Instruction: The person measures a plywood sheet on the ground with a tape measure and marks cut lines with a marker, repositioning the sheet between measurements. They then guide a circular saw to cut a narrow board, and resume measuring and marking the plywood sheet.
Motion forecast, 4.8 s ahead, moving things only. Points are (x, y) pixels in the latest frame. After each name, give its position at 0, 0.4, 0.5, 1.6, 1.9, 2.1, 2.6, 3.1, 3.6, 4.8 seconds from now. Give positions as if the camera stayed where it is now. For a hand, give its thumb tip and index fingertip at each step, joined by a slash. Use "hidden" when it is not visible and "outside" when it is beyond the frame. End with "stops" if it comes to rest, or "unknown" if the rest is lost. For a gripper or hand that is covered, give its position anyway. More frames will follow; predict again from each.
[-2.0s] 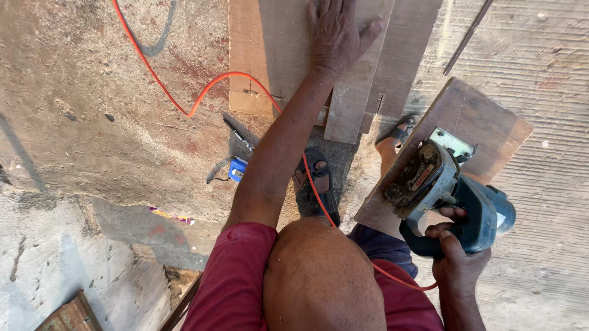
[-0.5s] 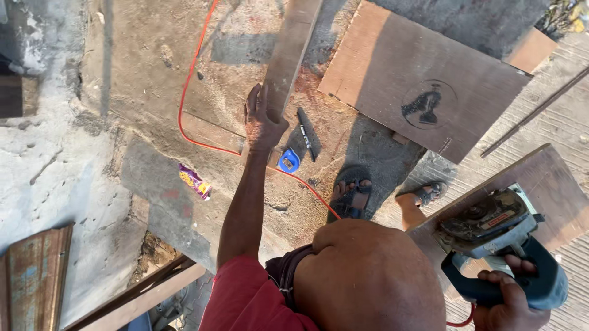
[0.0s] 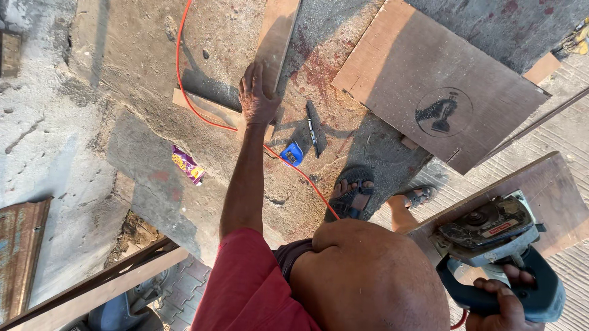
blue circular saw with wooden base: (497, 246) (503, 241) (505, 239) (517, 225) (503, 149) (468, 71) outside (215, 33) (156, 31) hidden
long narrow plywood strip: (273, 51) (286, 50) stops
plywood sheet with black logo: (438, 86) (438, 86) (438, 86) (438, 86) (438, 86) (438, 86) (438, 86) (438, 86) (438, 86) (470, 76)
left hand: (276, 93)/(258, 58) (280, 98)/(267, 80) (302, 113)/(300, 104) (368, 155)/(371, 147) (441, 235)/(484, 196) (440, 197)/(463, 139) (381, 89)/(342, 12) (217, 74)/(188, 15) (154, 20)/outside unknown
right hand: (501, 291)/(519, 281) (510, 289)/(528, 279) (512, 285)/(532, 275) (528, 275)/(552, 264) (529, 208)/(554, 187) (506, 133)/(531, 107) (370, 12)/outside (263, 49)/(260, 19) (473, 192)/(490, 178) (442, 172)/(453, 163)

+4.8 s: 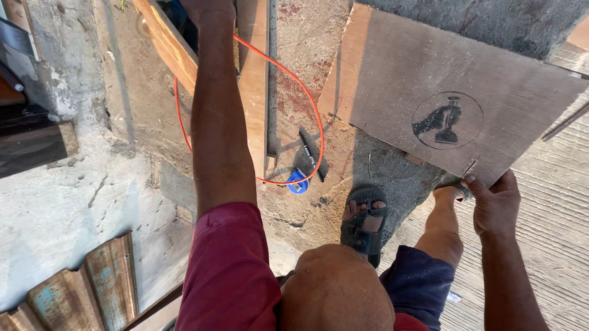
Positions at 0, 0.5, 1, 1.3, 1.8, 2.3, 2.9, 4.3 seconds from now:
plywood sheet with black logo: (442, 92) (394, 92) (425, 94) (429, 102) (432, 110) (426, 114) (430, 111) (423, 112)
right hand: (468, 177)/(483, 162) (467, 165)/(493, 151) (468, 176)/(486, 157) (466, 183)/(476, 166) (473, 171)/(481, 157) (471, 173)/(479, 156) (471, 173)/(479, 156) (481, 155)/(492, 145)

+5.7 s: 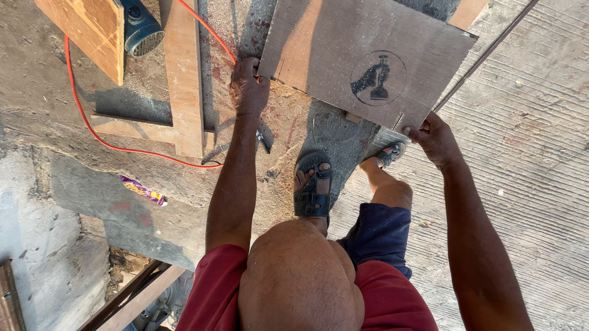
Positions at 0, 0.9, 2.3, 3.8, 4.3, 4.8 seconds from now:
plywood sheet with black logo: (364, 53) (367, 53) (336, 56) hidden hidden (358, 22)
left hand: (265, 74)/(258, 58) (270, 81)/(257, 62) (326, 92)/(321, 85) (247, 97)/(242, 90) (205, 76)/(184, 62) (253, 86)/(231, 59)
right hand: (402, 128)/(409, 120) (420, 111)/(415, 104) (387, 138)/(378, 132) unknown

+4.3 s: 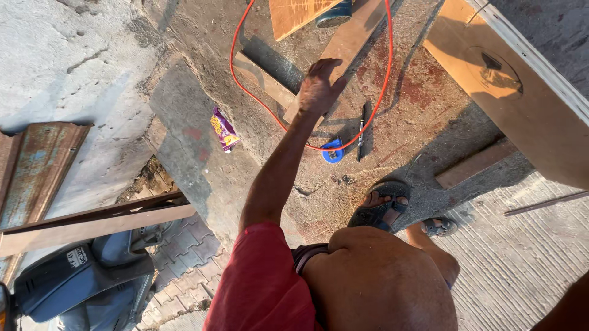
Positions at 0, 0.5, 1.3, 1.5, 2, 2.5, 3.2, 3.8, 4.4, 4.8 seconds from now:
plywood sheet with black logo: hidden (557, 104) (477, 151) (506, 129) (502, 124) (493, 124) stops
blue tape measure: (333, 152) (333, 152) (333, 152) (333, 152) (333, 152) (337, 152) (448, 200) (385, 73) (373, 66) (373, 66)
left hand: (350, 76)/(341, 56) (379, 104)/(375, 73) (392, 144)/(392, 126) (413, 120)/(418, 105) (391, 138)/(394, 136) (340, 164)/(332, 139) (418, 208)/(455, 187) (370, 82)/(388, 62) (366, 78)/(377, 63) (359, 87)/(378, 63)

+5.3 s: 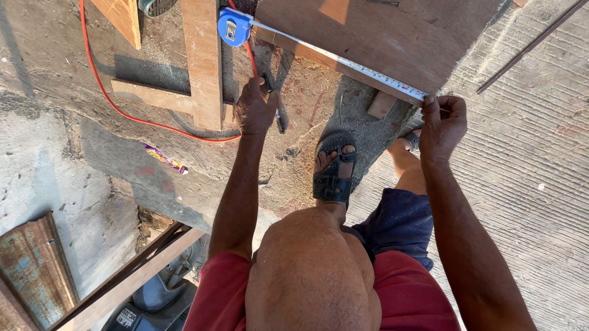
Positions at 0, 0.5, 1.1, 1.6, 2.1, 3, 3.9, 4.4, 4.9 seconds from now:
black and white marker: (276, 109) (293, 114) (337, 88) (358, 96) (362, 96) stops
left hand: (276, 92)/(261, 78) (287, 93)/(288, 88) (372, 91)/(378, 88) (385, 93)/(383, 87) stops

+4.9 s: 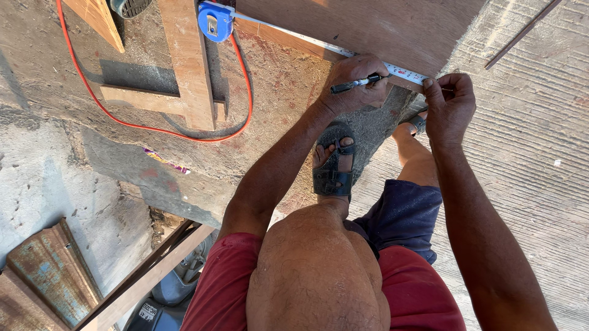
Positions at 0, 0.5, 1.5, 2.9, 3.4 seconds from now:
black and white marker: (358, 84) (358, 83) (358, 81) (357, 79) (317, 66)
left hand: (384, 79)/(383, 70) (385, 77)/(383, 69) (386, 81)/(382, 72) (383, 78)/(379, 73) (334, 58)/(333, 38)

